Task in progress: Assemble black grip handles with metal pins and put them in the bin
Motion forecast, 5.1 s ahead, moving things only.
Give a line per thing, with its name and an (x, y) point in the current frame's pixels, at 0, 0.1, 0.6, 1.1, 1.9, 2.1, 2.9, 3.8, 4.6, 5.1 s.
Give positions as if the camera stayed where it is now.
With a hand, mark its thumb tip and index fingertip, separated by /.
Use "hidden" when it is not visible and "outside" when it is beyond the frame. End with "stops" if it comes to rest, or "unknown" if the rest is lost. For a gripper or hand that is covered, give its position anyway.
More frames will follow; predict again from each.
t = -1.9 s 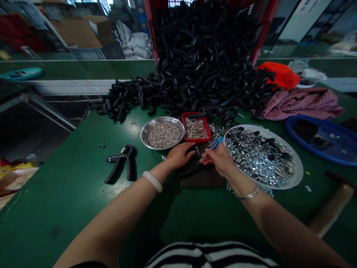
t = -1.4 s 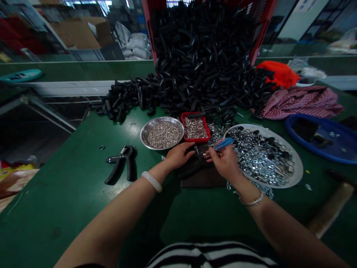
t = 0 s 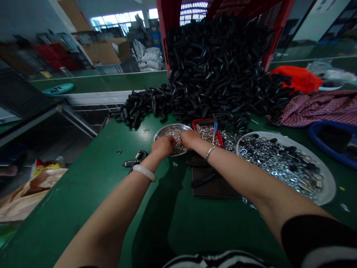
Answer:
black hand gripper with metal spring: (204, 172) (204, 172) (204, 172) (216, 168) (217, 167) (217, 168) (217, 168) (213, 170) (206, 167) (206, 167)
left hand: (175, 142)/(174, 142) (175, 142)/(174, 141) (186, 146)/(184, 145) (209, 160)/(208, 158) (209, 160)/(206, 159) (209, 160)/(207, 159) (209, 160)/(207, 159) (216, 152)/(216, 157) (203, 159)/(204, 159) (202, 161)/(201, 160)
right hand: (182, 142)/(182, 142) (182, 142)/(182, 142) (186, 139)/(186, 140) (227, 160)/(224, 161) (227, 164)/(224, 164) (226, 160)/(225, 162) (227, 162)/(224, 162) (217, 153)/(214, 151) (214, 166)/(212, 165) (218, 169)/(211, 166)

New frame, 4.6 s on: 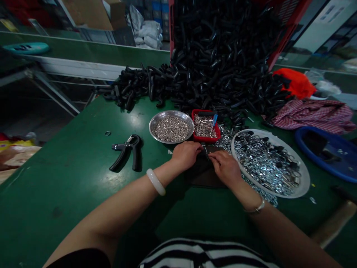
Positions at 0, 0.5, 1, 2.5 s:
black hand gripper with metal spring: (203, 158) (202, 158) (208, 160) (211, 161)
left hand: (200, 150)/(201, 150) (199, 151)/(197, 151) (206, 151)/(209, 151) (209, 153)/(208, 152)
right hand: (211, 157)/(208, 156) (214, 161)/(207, 157) (213, 169)/(210, 157) (216, 169)/(212, 160)

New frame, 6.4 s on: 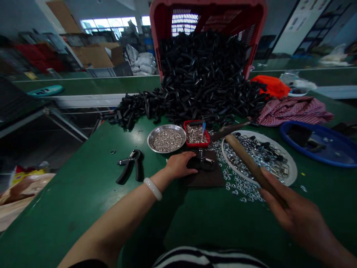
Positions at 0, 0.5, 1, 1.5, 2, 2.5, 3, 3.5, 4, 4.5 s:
black hand gripper with metal spring: (202, 163) (141, 164) (127, 166) stops
wooden-handled hammer: (245, 157) (270, 167) (299, 179) (337, 194) stops
black plastic grip handles: hidden hidden hidden hidden (206, 123) (224, 143) (227, 164) (224, 161) (240, 160) (237, 151)
left hand: (197, 172)/(196, 154) (145, 170)/(137, 161) (161, 155)/(154, 152) (211, 168)/(211, 165) (210, 167)/(210, 166) (221, 149)/(223, 135) (231, 168)/(229, 167) (228, 167)/(226, 166) (239, 164)/(239, 163) (244, 156)/(242, 156)

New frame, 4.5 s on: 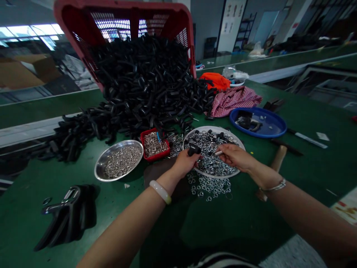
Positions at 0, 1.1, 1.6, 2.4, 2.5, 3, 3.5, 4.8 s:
black plastic grip handles: (194, 151) (182, 165) (177, 178) (172, 185) (170, 180) (170, 177) (171, 179) (179, 178)
metal spring fitting: (218, 153) (194, 166) (187, 163) (184, 164) (178, 162) (170, 161) (173, 164) (173, 163)
left hand: (201, 154)/(200, 155) (191, 170)/(190, 170) (187, 169)/(187, 170) (175, 173)/(186, 170) (171, 164)/(181, 167) (169, 163)/(172, 166) (173, 164)/(176, 168) (178, 161)/(181, 169)
right hand: (217, 146)/(217, 152) (194, 157)/(198, 164) (187, 158)/(190, 155) (189, 158)/(190, 158) (195, 163)/(195, 163) (210, 170)/(206, 168) (209, 163)/(207, 163) (187, 166)/(184, 164)

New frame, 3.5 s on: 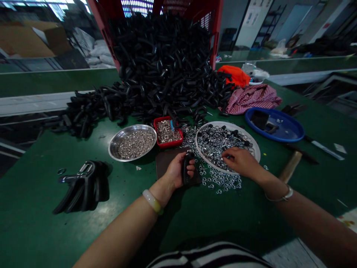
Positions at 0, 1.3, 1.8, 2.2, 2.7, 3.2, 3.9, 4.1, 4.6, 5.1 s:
black plastic grip handles: (186, 168) (195, 167) (185, 165) (182, 164) (177, 164) (166, 159) (173, 159) (174, 159) (172, 161) (174, 165)
metal spring fitting: (189, 153) (190, 153) (187, 149) (185, 150) (180, 147) (174, 148) (166, 150) (165, 151) (168, 151) (173, 153)
left hand: (188, 154)/(191, 158) (197, 151)/(197, 160) (185, 145)/(188, 151) (181, 146)/(187, 152) (174, 147)/(183, 154) unknown
right hand: (224, 158)/(221, 158) (203, 157)/(199, 156) (232, 126)/(229, 128) (222, 124)/(222, 122) (184, 160)/(179, 152) (175, 170)/(167, 162) (179, 151)/(182, 159) (181, 151)/(183, 165) (179, 154)/(181, 161) (179, 158)/(182, 172)

